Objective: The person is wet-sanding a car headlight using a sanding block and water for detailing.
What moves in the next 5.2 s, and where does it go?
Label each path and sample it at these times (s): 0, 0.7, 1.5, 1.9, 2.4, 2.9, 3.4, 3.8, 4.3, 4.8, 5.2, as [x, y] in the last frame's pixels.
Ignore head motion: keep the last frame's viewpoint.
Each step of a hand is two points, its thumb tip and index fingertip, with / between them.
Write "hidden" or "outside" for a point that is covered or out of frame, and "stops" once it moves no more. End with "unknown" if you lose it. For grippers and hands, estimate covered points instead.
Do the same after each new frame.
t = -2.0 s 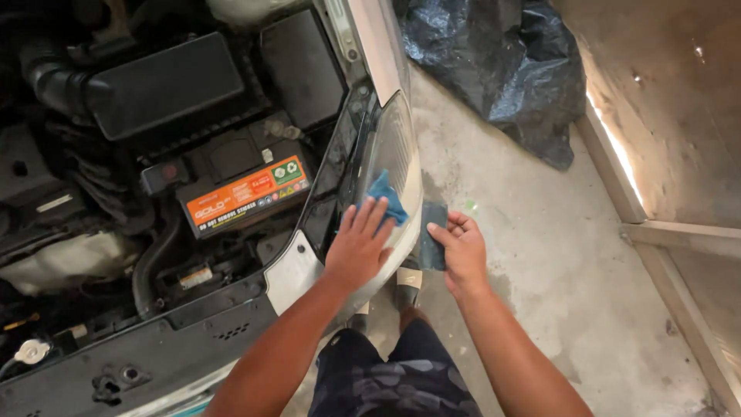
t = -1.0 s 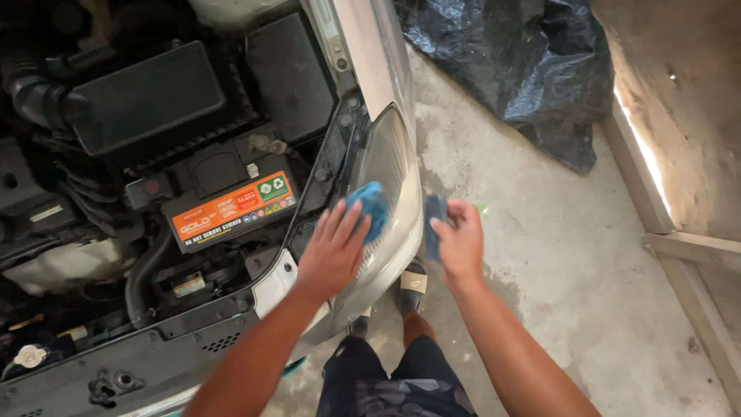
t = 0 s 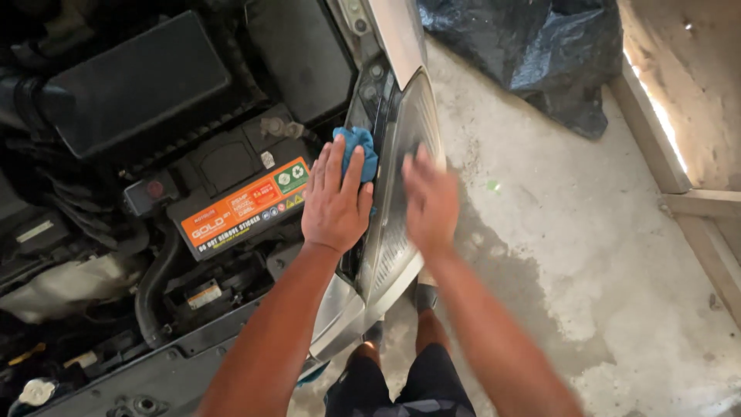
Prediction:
dark gray sanding block: [413, 162] [412, 162] [416, 199] [434, 145] [438, 165] [441, 168] [421, 154] [419, 152] [422, 98] [429, 105] [441, 119]
left hand: [369, 186]/[359, 147] [368, 187]/[360, 149] [381, 191]/[366, 148] stops
right hand: [412, 182]/[406, 163] [414, 186]/[404, 167] [417, 215]/[412, 204] [432, 152]/[435, 137] [436, 180]/[437, 166] [440, 190]/[440, 174] [433, 174]/[430, 153] [429, 168]/[422, 144] [430, 117]/[423, 84] [436, 124]/[429, 95] [443, 131]/[441, 102]

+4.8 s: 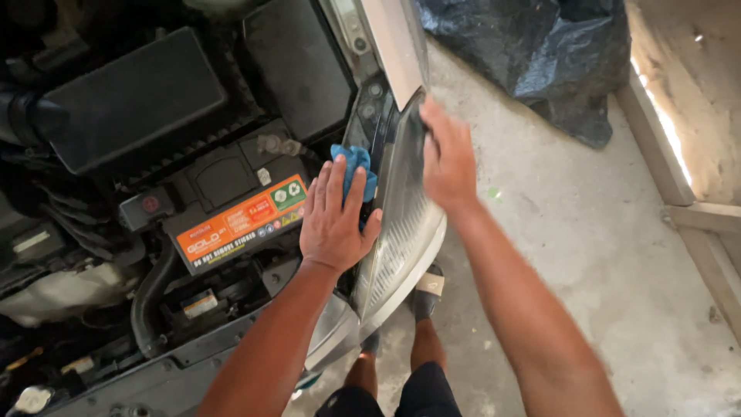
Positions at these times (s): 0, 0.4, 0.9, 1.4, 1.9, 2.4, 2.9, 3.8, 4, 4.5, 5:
blue cloth: [354, 167] [355, 167] [355, 168] [356, 168] [356, 170] [357, 168] [356, 167] [379, 140] [386, 232] [388, 189] [437, 342]
dark gray sanding block: [425, 125] [437, 139] [412, 186] [388, 232] hidden hidden hidden [439, 228] [467, 244] [484, 269] [495, 370]
left hand: [378, 213]/[360, 169] [379, 212]/[360, 169] [363, 210]/[359, 168] [357, 206]/[357, 168] [353, 205]/[353, 166] [355, 206]/[358, 169] [358, 208]/[359, 171] [443, 148]/[451, 102] [421, 268]/[441, 236] [436, 223]/[451, 192] [432, 353]/[440, 334]
right hand: [432, 143]/[425, 115] [439, 150]/[437, 122] [407, 228]/[402, 207] [399, 246]/[386, 225] [404, 249]/[387, 231] [403, 240]/[388, 229] [425, 206]/[420, 184] [442, 223]/[449, 203] [477, 235]/[474, 218] [494, 259]/[486, 240] [512, 367]/[510, 337]

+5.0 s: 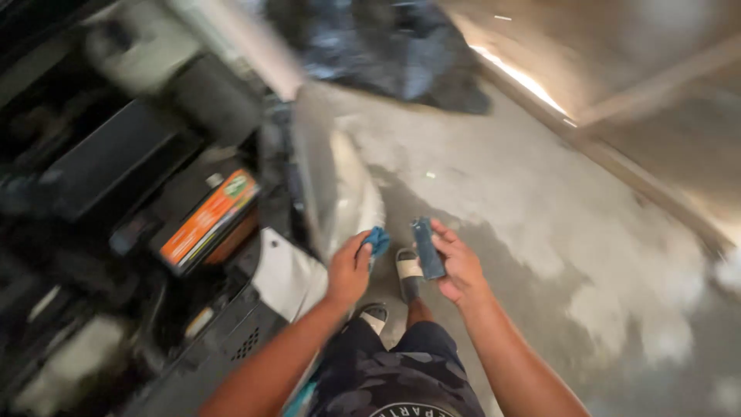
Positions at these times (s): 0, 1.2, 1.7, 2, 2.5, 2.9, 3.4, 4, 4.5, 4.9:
blue cloth: [376, 242] outside outside outside outside outside outside outside outside outside
dark gray sanding block: [427, 248] outside outside outside outside outside outside outside outside outside
left hand: [374, 250]/[377, 237] outside outside outside outside outside outside outside outside outside
right hand: [434, 237]/[428, 222] outside outside outside outside outside outside outside outside outside

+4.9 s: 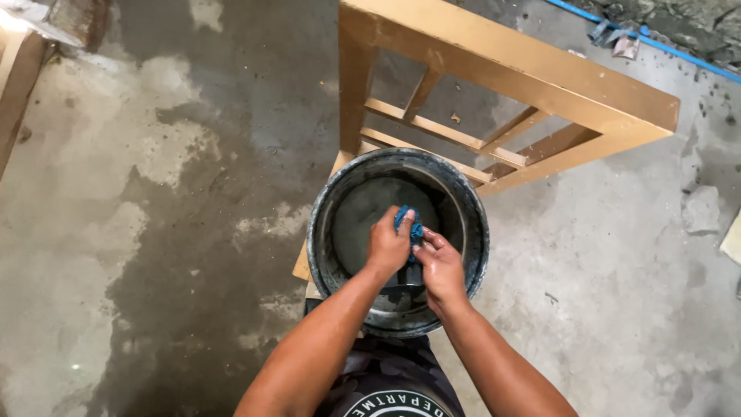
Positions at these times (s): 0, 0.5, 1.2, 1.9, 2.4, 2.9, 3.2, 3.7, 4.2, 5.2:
blue cloth: [409, 225] [367, 219] [397, 223] [369, 250] [281, 275] outside outside outside outside outside
dark gray sanding block: [410, 270] [416, 222] [406, 245] [391, 280] [322, 292] outside outside outside outside outside
left hand: [411, 213]/[405, 219] [378, 238]/[370, 218] [402, 243]/[393, 213] [380, 245]/[369, 243] [284, 275]/[282, 265] outside outside outside outside outside
right hand: [415, 249]/[417, 231] [421, 230]/[422, 213] [409, 238]/[404, 222] [393, 274]/[394, 252] [326, 290]/[327, 262] outside outside outside outside outside

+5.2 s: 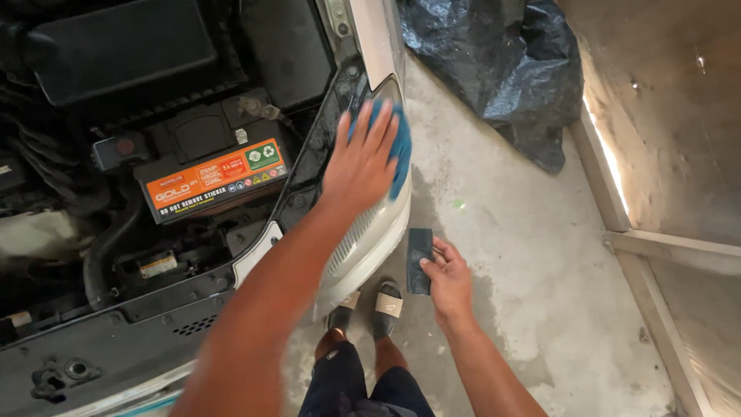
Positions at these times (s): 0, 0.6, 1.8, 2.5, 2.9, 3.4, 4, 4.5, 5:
blue cloth: [394, 148] [378, 191] [338, 184] stops
dark gray sanding block: [419, 261] [416, 259] [368, 204] [375, 155] [386, 134] [377, 135] [366, 181] [378, 158] [380, 140]
left hand: [396, 162]/[395, 117] [374, 214]/[377, 173] [321, 198]/[321, 184] [331, 190]/[322, 174] [331, 190]/[331, 165] stops
right hand: [423, 262]/[428, 238] [420, 261]/[425, 237] [362, 221]/[367, 198] [373, 168]/[373, 150] [386, 132]/[386, 112] [379, 150]/[374, 128] [371, 197]/[364, 174] [382, 167]/[378, 145] [387, 150]/[382, 130]

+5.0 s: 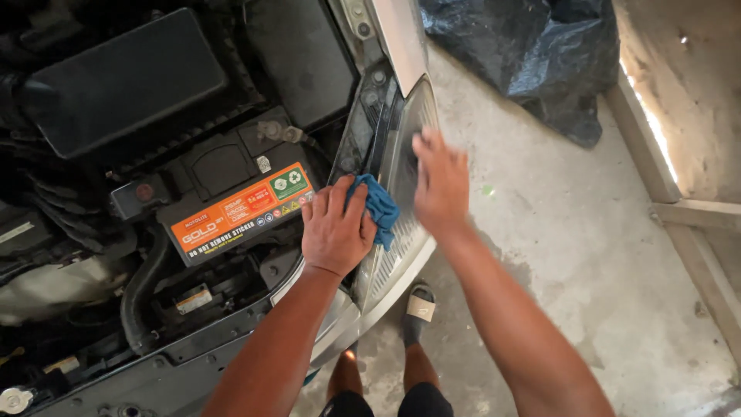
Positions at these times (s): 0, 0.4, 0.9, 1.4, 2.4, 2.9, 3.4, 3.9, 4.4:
dark gray sanding block: [416, 151] [410, 220] [399, 220] [409, 221] [425, 196] [423, 191] [416, 181] [425, 172] [440, 163]
right hand: [424, 161]/[418, 140] [414, 228]/[406, 209] [404, 229]/[391, 206] [407, 238]/[396, 220] [425, 211]/[425, 192] [419, 205]/[421, 185] [424, 200]/[413, 180] [434, 188]/[431, 171] [439, 165]/[443, 146]

